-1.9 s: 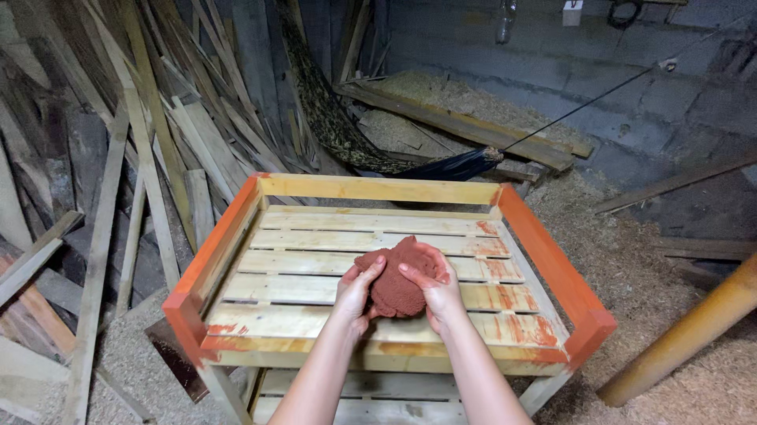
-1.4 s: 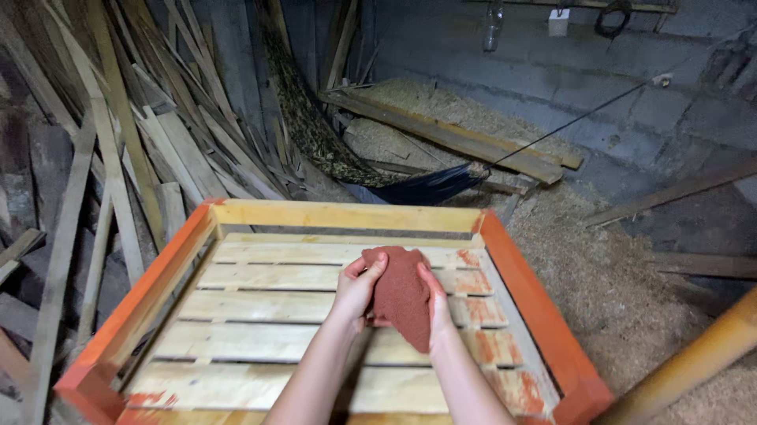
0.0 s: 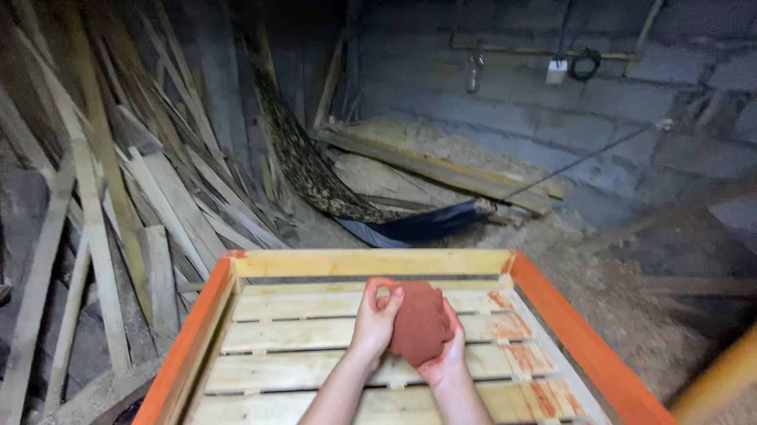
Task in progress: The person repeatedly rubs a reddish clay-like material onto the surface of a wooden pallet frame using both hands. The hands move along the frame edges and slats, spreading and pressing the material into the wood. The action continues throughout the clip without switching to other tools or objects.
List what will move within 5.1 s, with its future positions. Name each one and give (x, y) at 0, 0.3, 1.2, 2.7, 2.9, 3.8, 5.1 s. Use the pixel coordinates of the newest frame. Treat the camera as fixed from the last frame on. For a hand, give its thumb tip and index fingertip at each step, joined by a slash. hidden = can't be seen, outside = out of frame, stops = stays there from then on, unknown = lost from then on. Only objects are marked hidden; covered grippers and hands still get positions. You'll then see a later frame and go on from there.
reddish stained cloth rag: (419, 321) (442, 334) (497, 243) (372, 259) (435, 262) (326, 263) (484, 256)
left hand: (401, 290)/(397, 287) (424, 310)/(415, 306) (449, 289)/(444, 263) (361, 288)/(349, 255) (376, 292)/(369, 257) (319, 294)/(307, 265) (412, 300)/(407, 261)
right hand: (446, 300)/(421, 290) (472, 312)/(437, 301) (490, 256)/(509, 234) (381, 284)/(376, 255) (447, 284)/(437, 252) (326, 274)/(320, 260) (491, 273)/(493, 249)

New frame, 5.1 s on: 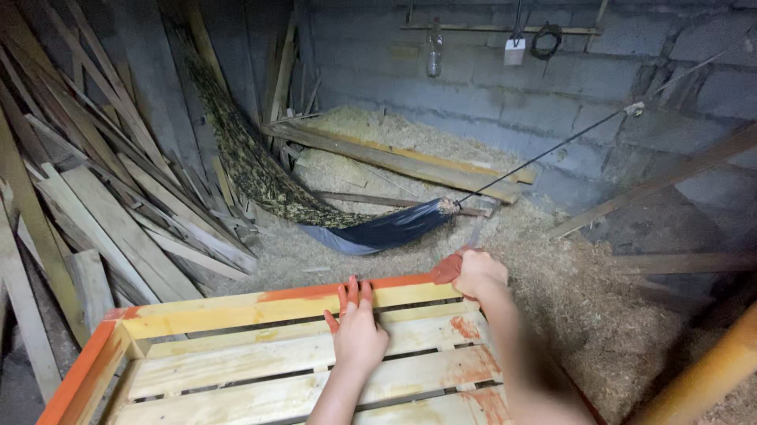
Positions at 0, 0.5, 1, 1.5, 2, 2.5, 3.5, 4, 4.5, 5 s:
reddish stained cloth rag: (450, 267) (415, 297) (470, 259) (470, 271) (475, 287) (471, 254) (254, 294) (154, 308) (228, 295) (315, 295)
left hand: (370, 329)/(363, 282) (359, 330)/(353, 285) (413, 314)/(407, 269) (441, 324)/(432, 278) (443, 329)/(428, 282) (409, 318)/(402, 274) (230, 348)/(206, 311) (141, 388)/(100, 345) (204, 370)/(170, 336) (237, 352)/(208, 320)
right hand: (457, 286)/(459, 257) (422, 322)/(424, 280) (479, 274)/(475, 241) (477, 275)/(466, 262) (490, 281)/(473, 275) (481, 248)/(472, 222) (258, 308)/(267, 267) (167, 313)/(158, 277) (242, 306)/(225, 278) (326, 298)/(303, 270)

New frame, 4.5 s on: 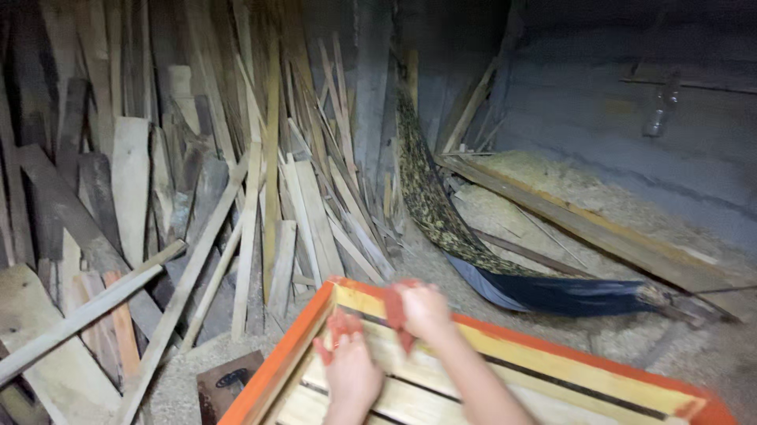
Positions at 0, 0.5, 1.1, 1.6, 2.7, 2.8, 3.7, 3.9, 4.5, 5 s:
reddish stained cloth rag: (397, 307) (476, 342) (354, 293) (455, 336) (444, 336) (422, 325) (348, 301) (370, 311) (338, 302) (348, 308)
left hand: (365, 366)/(349, 323) (394, 363)/(379, 322) (342, 366)/(336, 321) (416, 366)/(410, 320) (382, 388)/(369, 344) (366, 385)/(353, 338) (340, 374)/(321, 325) (342, 366)/(320, 321) (321, 352)/(307, 312) (327, 354)/(313, 315)
right hand: (407, 322)/(399, 290) (486, 350)/(471, 311) (354, 299)/(354, 288) (463, 357)/(453, 316) (447, 350)/(442, 310) (424, 340)/(419, 302) (354, 309)/(342, 285) (382, 317)/(363, 300) (344, 283)/(330, 268) (361, 313)/(342, 299)

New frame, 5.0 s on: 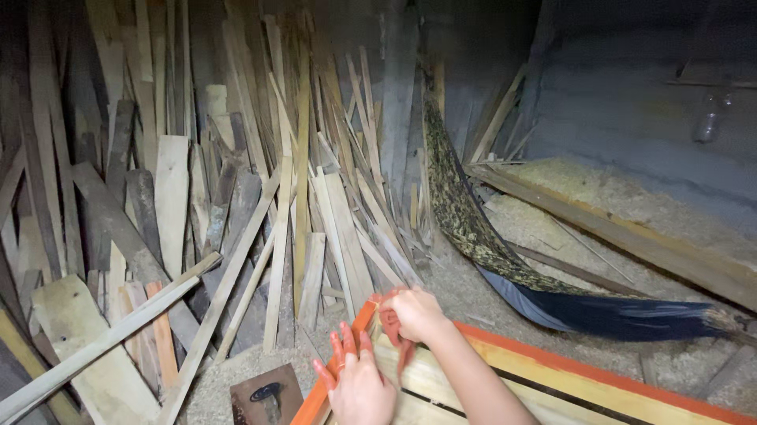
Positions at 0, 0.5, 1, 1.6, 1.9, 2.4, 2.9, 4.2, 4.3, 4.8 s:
reddish stained cloth rag: (392, 323) (392, 348) (378, 336) (379, 346) (381, 328) (378, 344) (370, 343) (384, 328) (381, 341) (340, 399)
left hand: (373, 372)/(357, 330) (350, 386)/(337, 343) (360, 405)/(343, 347) (349, 401)/(339, 348) (349, 405)/(337, 349) (354, 400)/(344, 348) (329, 405)/(319, 351) outside/(303, 387) outside/(299, 393) (278, 419)/(279, 381)
right hand: (405, 329)/(385, 314) (393, 333)/(400, 314) (385, 322)/(399, 312) (379, 330)/(388, 323) (384, 314)/(390, 293) (384, 333)/(385, 317) (377, 346)/(377, 317) (386, 314)/(392, 300) (385, 330)/(387, 308) (344, 392)/(349, 363)

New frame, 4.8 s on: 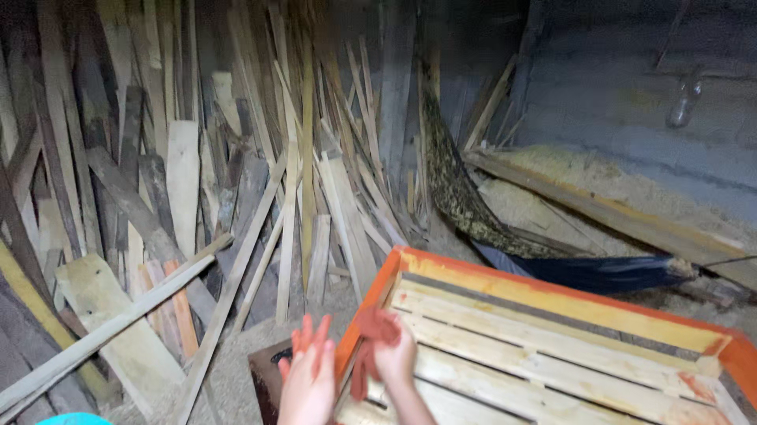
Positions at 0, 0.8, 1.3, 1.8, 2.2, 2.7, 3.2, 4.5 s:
reddish stained cloth rag: (371, 336) (341, 416) (351, 397) (335, 419) (351, 386) (342, 419) (354, 422) (378, 347)
left hand: (330, 344)/(325, 318) (307, 377)/(300, 351) (307, 391)/(290, 358) (318, 394)/(304, 360) (312, 406)/(302, 369) (318, 401)/(311, 362) (321, 385)/(316, 346) (346, 338)/(345, 306)
right hand: (374, 331)/(378, 308) (343, 420)/(330, 392) (362, 358)/(367, 345) (339, 392)/(340, 395) (359, 357)/(360, 349) (328, 418)/(327, 412) (340, 388)/(346, 406) (376, 335)/(382, 318)

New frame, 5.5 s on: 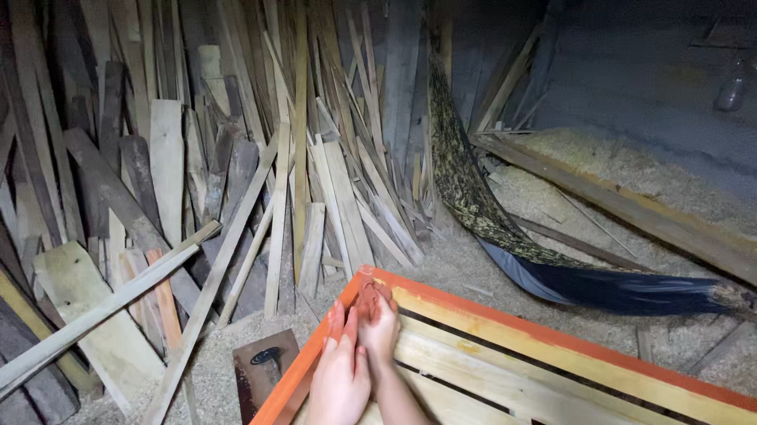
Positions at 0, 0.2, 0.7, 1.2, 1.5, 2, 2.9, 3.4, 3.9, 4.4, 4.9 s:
reddish stained cloth rag: (368, 302) (367, 299) (402, 326) (414, 338) (411, 326) (402, 338) (428, 331) (411, 339) (429, 340) (439, 307) (420, 337)
left hand: (358, 350)/(350, 311) (363, 356)/(356, 314) (385, 358)/(368, 326) (383, 314)/(400, 304) (385, 312)/(390, 315) (395, 316)/(392, 302) (442, 371)/(409, 290) (386, 296)/(388, 287) (392, 313)/(392, 310) (402, 294)/(438, 303) (408, 307)/(395, 299)
right hand: (362, 305)/(374, 289) (371, 292)/(366, 296) (406, 309)/(412, 295) (421, 322)/(418, 296) (411, 328)/(419, 278) (410, 307)/(402, 265) (427, 296)/(431, 289) (433, 312)/(416, 314) (466, 282)/(445, 293) (477, 245)/(447, 256) (458, 302)/(442, 310)

